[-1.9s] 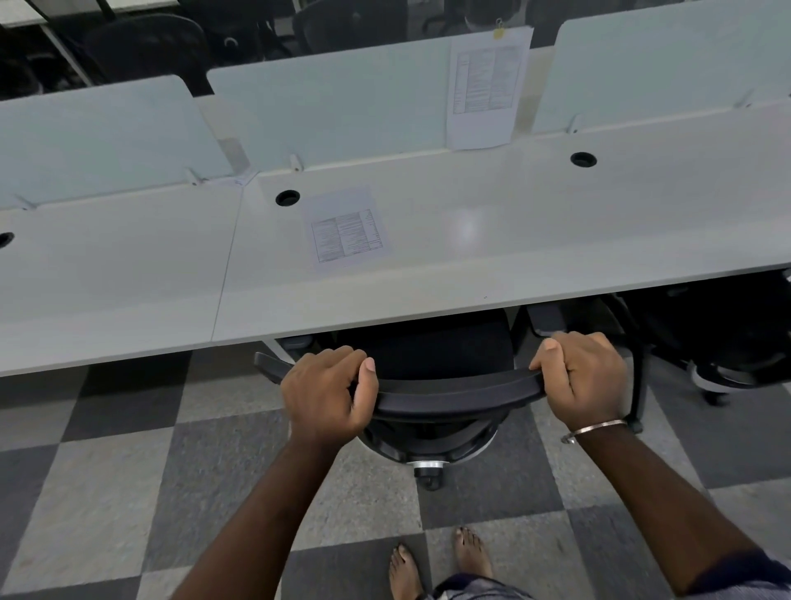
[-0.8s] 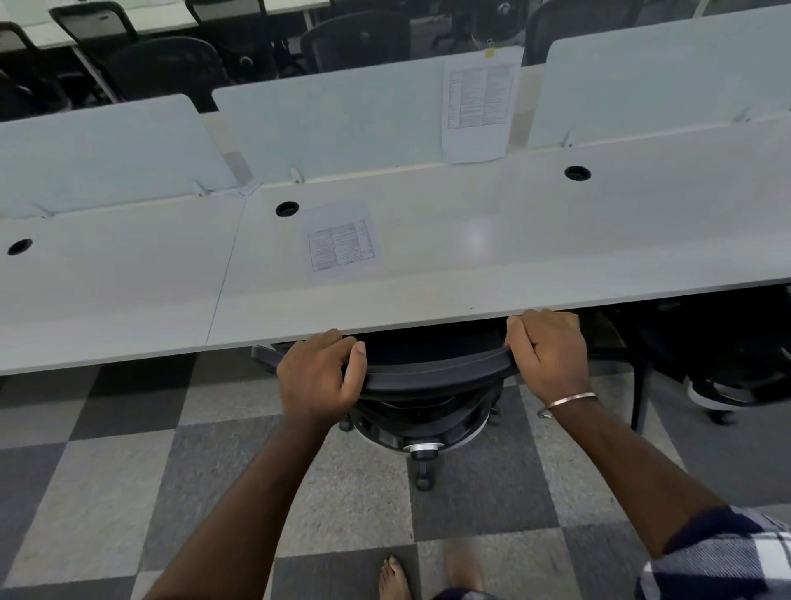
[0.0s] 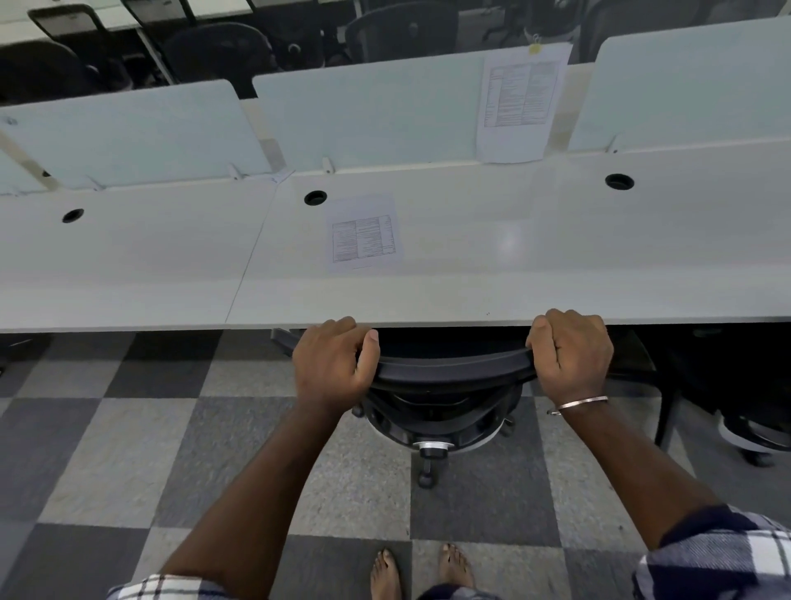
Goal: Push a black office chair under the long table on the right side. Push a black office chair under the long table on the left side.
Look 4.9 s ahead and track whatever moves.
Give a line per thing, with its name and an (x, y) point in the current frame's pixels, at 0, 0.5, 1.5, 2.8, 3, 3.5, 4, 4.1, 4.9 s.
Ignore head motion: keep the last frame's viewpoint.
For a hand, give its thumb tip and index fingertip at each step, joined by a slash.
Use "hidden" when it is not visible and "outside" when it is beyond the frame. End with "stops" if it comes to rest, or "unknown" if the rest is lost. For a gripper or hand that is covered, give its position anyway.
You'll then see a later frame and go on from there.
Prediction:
black office chair: (442, 385) (415, 402) hidden hidden hidden hidden hidden hidden hidden
left hand: (363, 329)/(360, 357) (341, 406)/(319, 353) outside outside outside outside outside outside outside
right hand: (552, 313)/(543, 346) (396, 393)/(386, 371) outside outside outside outside outside outside outside

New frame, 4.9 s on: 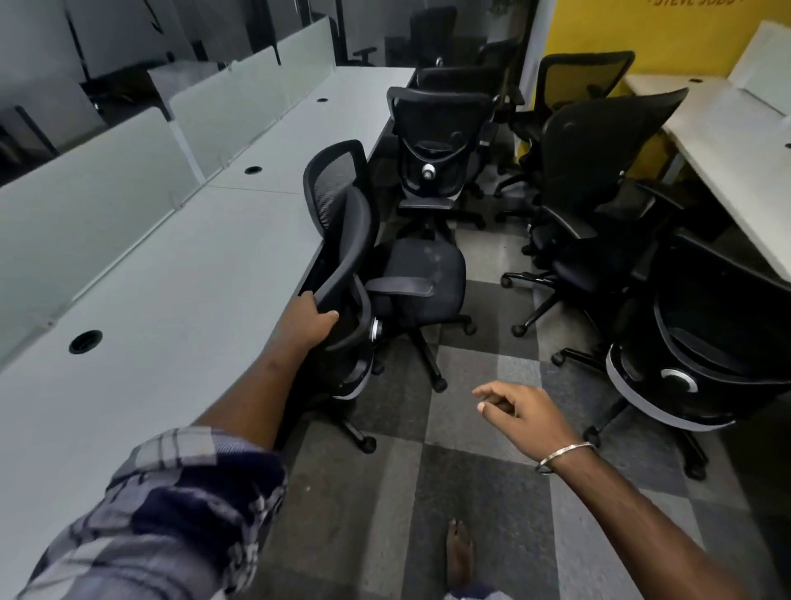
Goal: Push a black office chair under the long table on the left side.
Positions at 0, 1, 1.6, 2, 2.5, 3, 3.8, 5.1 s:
black office chair: (340, 315) (346, 374) (301, 473) (289, 557) outside outside outside hidden
left hand: (336, 318)/(317, 309) (328, 429)/(327, 420) outside outside outside unknown
right hand: (483, 408)/(475, 399) (455, 356)/(441, 334) (376, 473)/(345, 436) outside outside unknown

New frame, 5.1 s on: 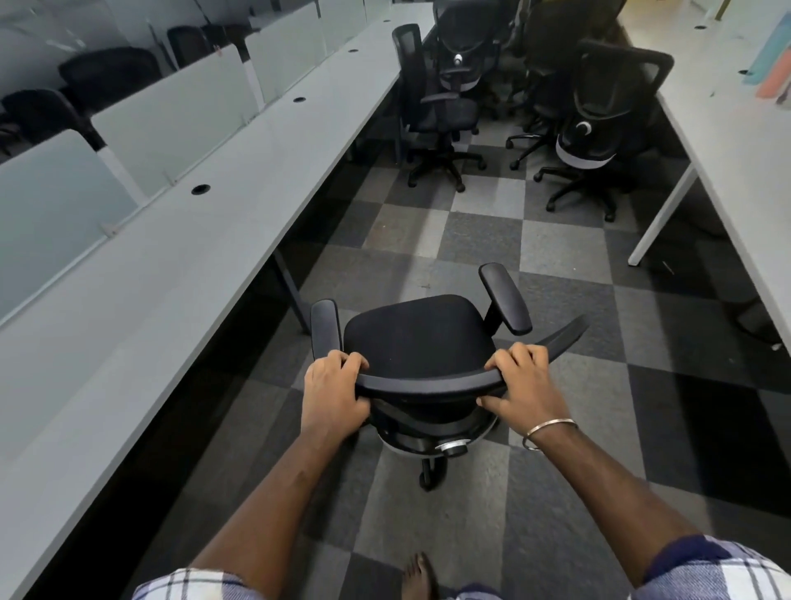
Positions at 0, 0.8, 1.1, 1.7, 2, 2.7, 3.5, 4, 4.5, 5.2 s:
black office chair: (423, 371) (462, 592) outside outside outside outside (293, 536) (237, 506) (292, 461) (354, 468)
left hand: (362, 399)/(363, 374) outside/(320, 570) outside outside outside outside outside outside outside outside
right hand: (479, 406)/(491, 376) outside outside outside outside outside (391, 510)/(368, 466) (348, 464)/(323, 436) (379, 461)/(346, 442) (398, 444)/(407, 446)

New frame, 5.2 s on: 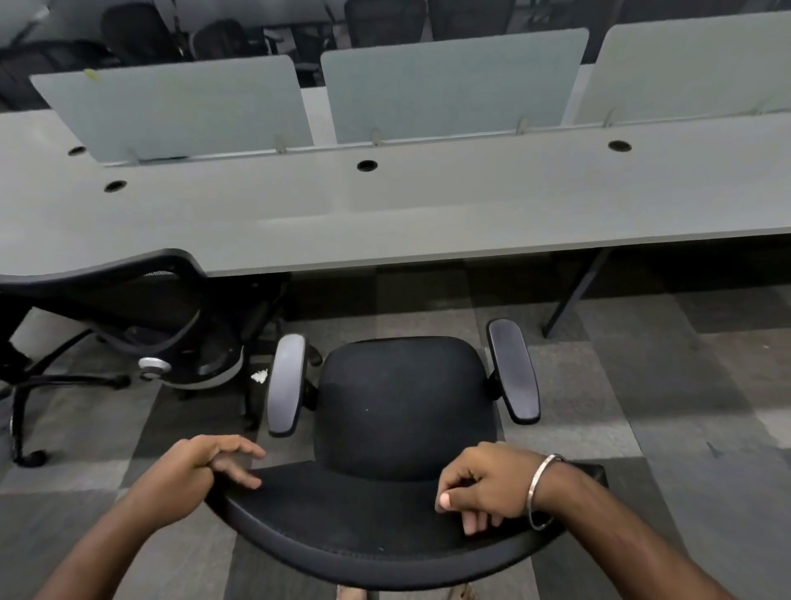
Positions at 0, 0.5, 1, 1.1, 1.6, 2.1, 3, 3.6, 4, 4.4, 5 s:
black office chair: (402, 452) (401, 437) (400, 439) (400, 442) (398, 442) (406, 466) (450, 425) (480, 401) (514, 372) (535, 340) (546, 293)
left hand: (195, 477)/(255, 452) (275, 405)/(258, 390) (296, 415)/(265, 415) (295, 415)/(265, 417) (294, 392)/(292, 383) (244, 440)/(252, 434) (294, 386)/(298, 386) (349, 376)/(357, 373) (385, 337)/(399, 338) (443, 316)/(459, 325) (488, 274)/(501, 284)
right hand: (441, 496)/(444, 508) (490, 394)/(491, 364) (497, 391)/(505, 346) (497, 392)/(506, 348) (484, 417)/(488, 396) (518, 474)/(543, 503) (596, 387)/(597, 433) (647, 342)/(635, 382) (680, 331)/(671, 369) (709, 281)/(701, 310) (731, 236)/(714, 262)

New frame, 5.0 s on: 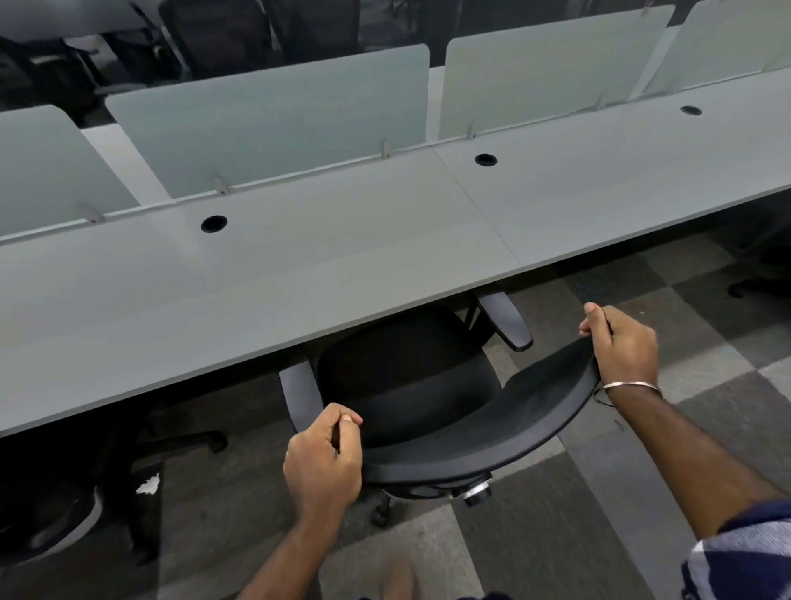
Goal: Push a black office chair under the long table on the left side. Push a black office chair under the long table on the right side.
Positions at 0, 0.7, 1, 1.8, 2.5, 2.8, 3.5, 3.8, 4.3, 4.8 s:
black office chair: (420, 414) (437, 375) (421, 367) (410, 348) (408, 354) (402, 346) (422, 355) (427, 348) (426, 340) (426, 340)
left hand: (345, 416)/(362, 425) (346, 335)/(360, 342) (300, 310)/(315, 314) (340, 294)/(350, 308) (341, 296)/(358, 310) (322, 279)/(342, 294) (395, 320)/(398, 319) (426, 332)/(423, 311) (600, 392)/(584, 358) (760, 445)/(753, 415)
right hand: (595, 304)/(585, 331) (575, 251)/(560, 277) (539, 259)/(535, 288) (479, 262)/(487, 284) (461, 267)/(472, 292) (451, 260)/(457, 284) (467, 320)/(458, 297) (484, 359)/(468, 325) (653, 397)/(661, 369) outside

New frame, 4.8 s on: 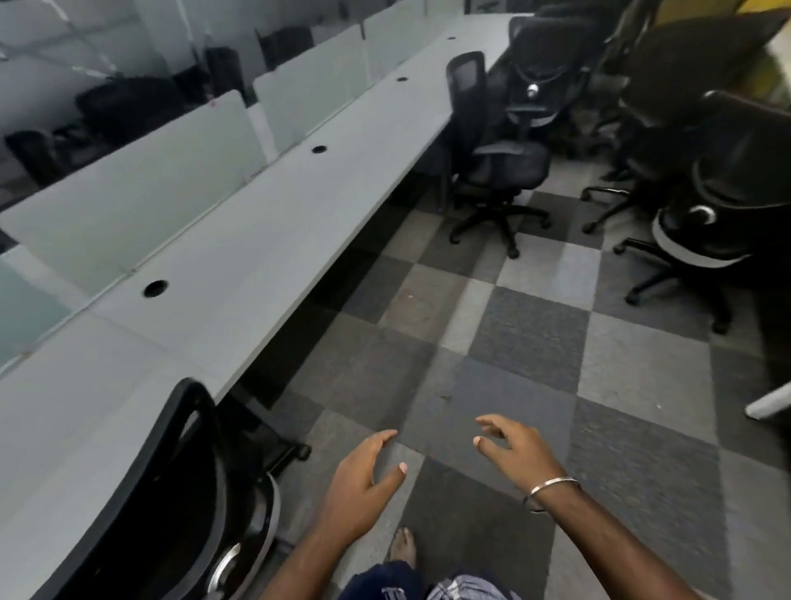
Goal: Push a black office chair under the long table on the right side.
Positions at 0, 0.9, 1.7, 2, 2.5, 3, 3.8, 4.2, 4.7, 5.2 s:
black office chair: (723, 198) (723, 198) (723, 198) (723, 198) (723, 198) (732, 191) (728, 213) (724, 214) (701, 227) (674, 242)
left hand: (404, 458)/(397, 427) (435, 276)/(437, 265) (489, 176)/(488, 170) (496, 153)/(497, 150) (554, 124)/(559, 122) (650, 111)/(655, 109) (731, 107)/(761, 87) (728, 117)/(744, 108) (707, 133)/(713, 126) (668, 158)/(675, 148)
right hand: (479, 441)/(478, 424) (495, 283)/(495, 280) (537, 177)/(537, 177) (546, 154)/(547, 154) (638, 143)/(643, 144) outside (769, 131)/(782, 124) (763, 133)/(776, 128) (738, 150)/(748, 147) (714, 173)/(719, 164)

